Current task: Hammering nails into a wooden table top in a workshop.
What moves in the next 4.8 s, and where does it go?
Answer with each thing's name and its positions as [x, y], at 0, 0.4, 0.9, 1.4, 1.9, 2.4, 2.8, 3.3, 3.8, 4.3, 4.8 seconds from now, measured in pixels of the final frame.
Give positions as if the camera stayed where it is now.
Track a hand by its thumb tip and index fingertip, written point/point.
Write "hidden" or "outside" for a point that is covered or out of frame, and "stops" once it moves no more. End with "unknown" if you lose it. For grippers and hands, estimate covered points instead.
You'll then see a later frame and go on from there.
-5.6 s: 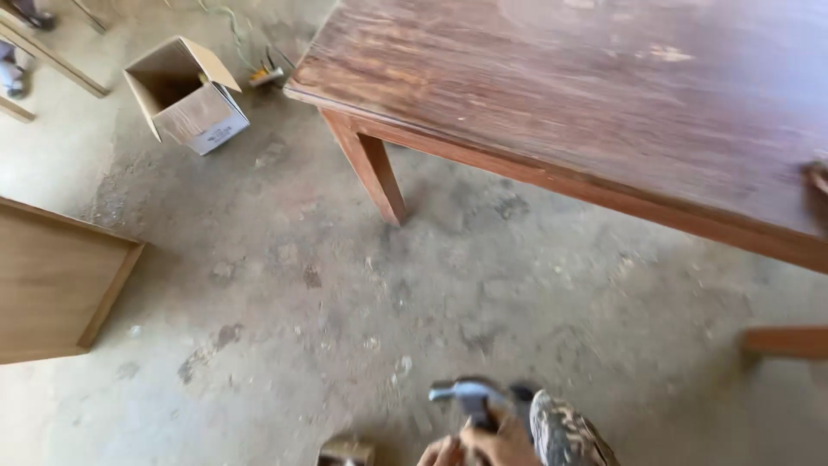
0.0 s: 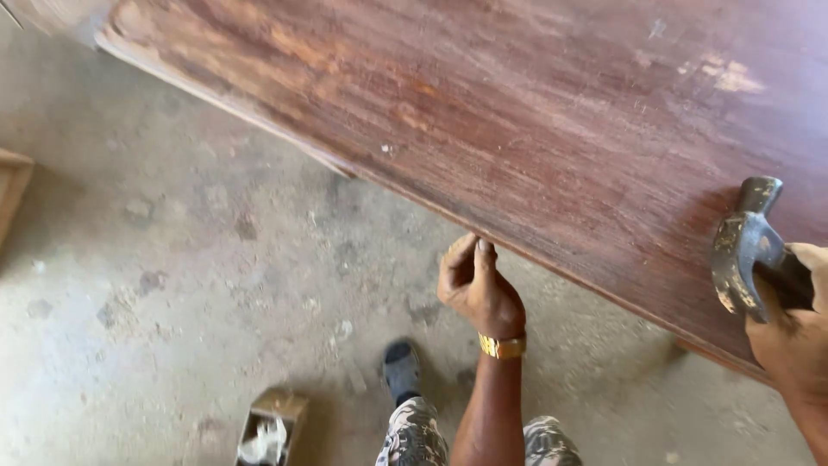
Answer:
black claw hammer: [774, 269] [775, 261] [773, 262] [772, 258] [770, 256] [786, 258] [782, 266] [780, 263] [784, 263] [782, 262] [789, 262]
small metal nail: [481, 238] [470, 233] hidden hidden hidden [486, 233] hidden hidden hidden hidden [509, 230]
left hand: [482, 242]/[475, 237] [464, 243]/[456, 238] [533, 185]/[537, 149] [550, 181]/[564, 147] [526, 190]/[531, 168] [479, 246]/[468, 239] [493, 241]/[483, 234] [487, 244]/[482, 235] [490, 240]/[479, 233] [475, 245]/[455, 245] [500, 251]/[492, 251]
right hand: [745, 273]/[765, 272] [747, 265]/[779, 260] [747, 261]/[784, 257] [756, 267]/[784, 257] [754, 265]/[784, 256] [764, 271]/[793, 261] [768, 279]/[782, 262] [774, 281]/[783, 260] [774, 282]/[783, 260] [765, 276]/[781, 256] [763, 277]/[787, 257]

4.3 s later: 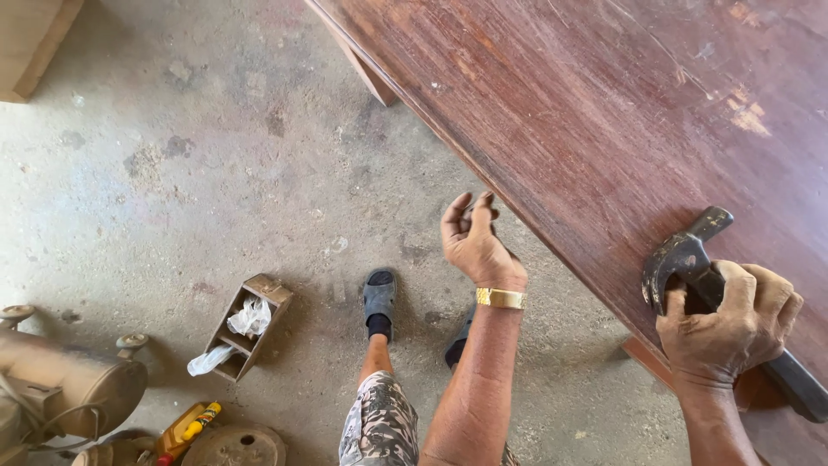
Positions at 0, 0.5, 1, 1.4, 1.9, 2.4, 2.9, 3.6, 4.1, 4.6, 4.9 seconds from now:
black claw hammer: [712, 291] [711, 291] [703, 292] [700, 290] [703, 290] [703, 291] [707, 287] outside outside outside outside
small metal nail: hidden [508, 195] [503, 192] [509, 188] [513, 189] [511, 185] [560, 231] [574, 234] [579, 238] [505, 209] [501, 205]
reddish wood scrap: hidden [762, 384] [762, 384] [762, 384] [762, 384] [762, 384] [762, 384] [762, 384] [762, 384] outside outside
left hand: [478, 200]/[462, 195] [496, 209]/[489, 207] [491, 201]/[481, 196] [498, 198]/[489, 198] [499, 193]/[491, 192] [500, 194]/[489, 194] [551, 241]/[536, 240] [559, 242]/[544, 241] [559, 250]/[551, 258] [493, 222]/[477, 241] [488, 224]/[470, 241]
right hand: [695, 298]/[713, 287] [692, 298]/[716, 288] [687, 290]/[714, 283] [684, 290]/[712, 283] [686, 290]/[717, 281] [682, 282]/[720, 263] [702, 290]/[737, 273] outside outside outside outside

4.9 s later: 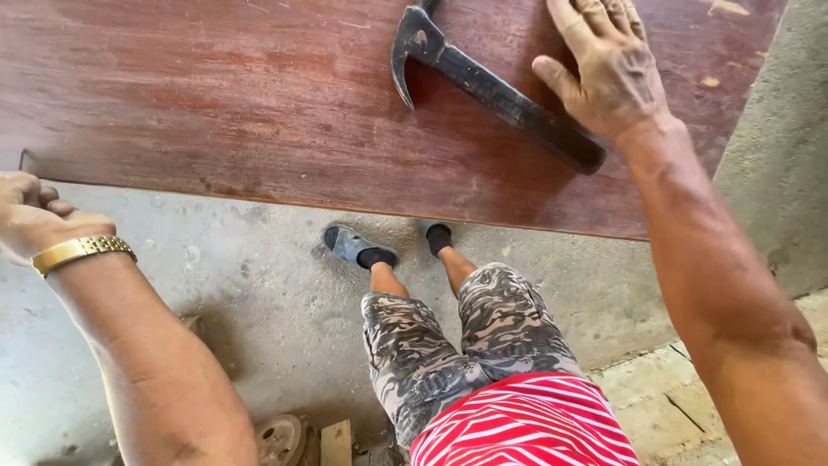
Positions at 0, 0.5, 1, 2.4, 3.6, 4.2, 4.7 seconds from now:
black claw hammer: [479, 83] [472, 129] [546, 216] [395, 141] stops
small metal nail: [22, 159] [26, 159] [32, 153] [77, 163] [84, 130] [80, 141] [85, 138]
reddish wood scrap: [418, 91] [571, 9] stops
left hand: [32, 185]/[21, 214] [21, 179]/[15, 199] [29, 173]/[12, 187] [43, 186]/[15, 179] [78, 150]/[61, 151] [81, 149]/[71, 161] [81, 147]/[75, 158]
right hand: [551, 42]/outside [501, 198]/[516, 165] [535, 247]/[561, 233] [361, 166]/[366, 133] [353, 167]/[365, 132] [355, 168]/[361, 134] [359, 167]/[359, 128]

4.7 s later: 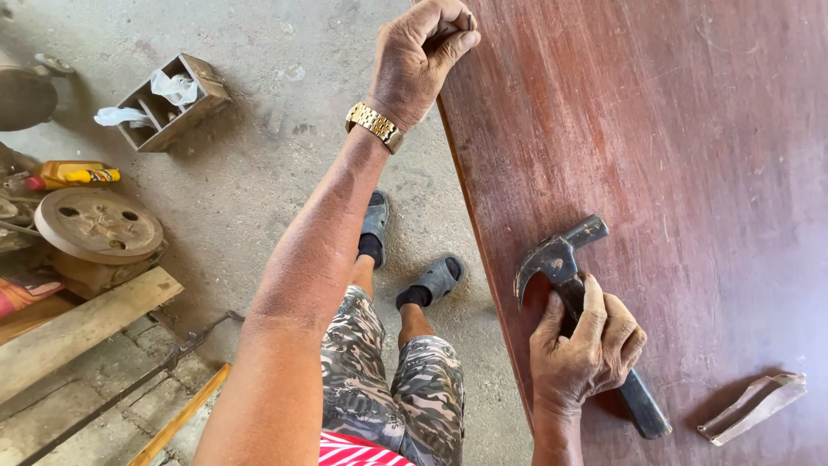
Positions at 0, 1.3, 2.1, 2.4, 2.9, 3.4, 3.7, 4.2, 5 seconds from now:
black claw hammer: [580, 304] [541, 36] [567, 47] [555, 117] [555, 116] [560, 125] [574, 146] [618, 169] [644, 181]
small metal nail: [474, 26] [474, 24] [464, 29] [463, 31] [463, 31] [463, 31] [463, 31] [463, 31] [484, 49]
left hand: [477, 36]/[466, 35] [470, 36]/[465, 21] [456, 38]/[459, 27] [412, 71]/[442, 71] [456, 60]/[446, 74] [453, 69]/[449, 88] [436, 51]/[419, 55] [448, 49]/[446, 31] [477, 41]/[474, 39]
right hand: [552, 290]/[592, 280] [509, 61]/[546, 38] [523, 76]/[546, 74] [525, 134]/[533, 136] [529, 135]/[537, 146] [534, 137]/[547, 144] [549, 164]/[564, 164] [591, 183]/[604, 187] [620, 177]/[620, 198]

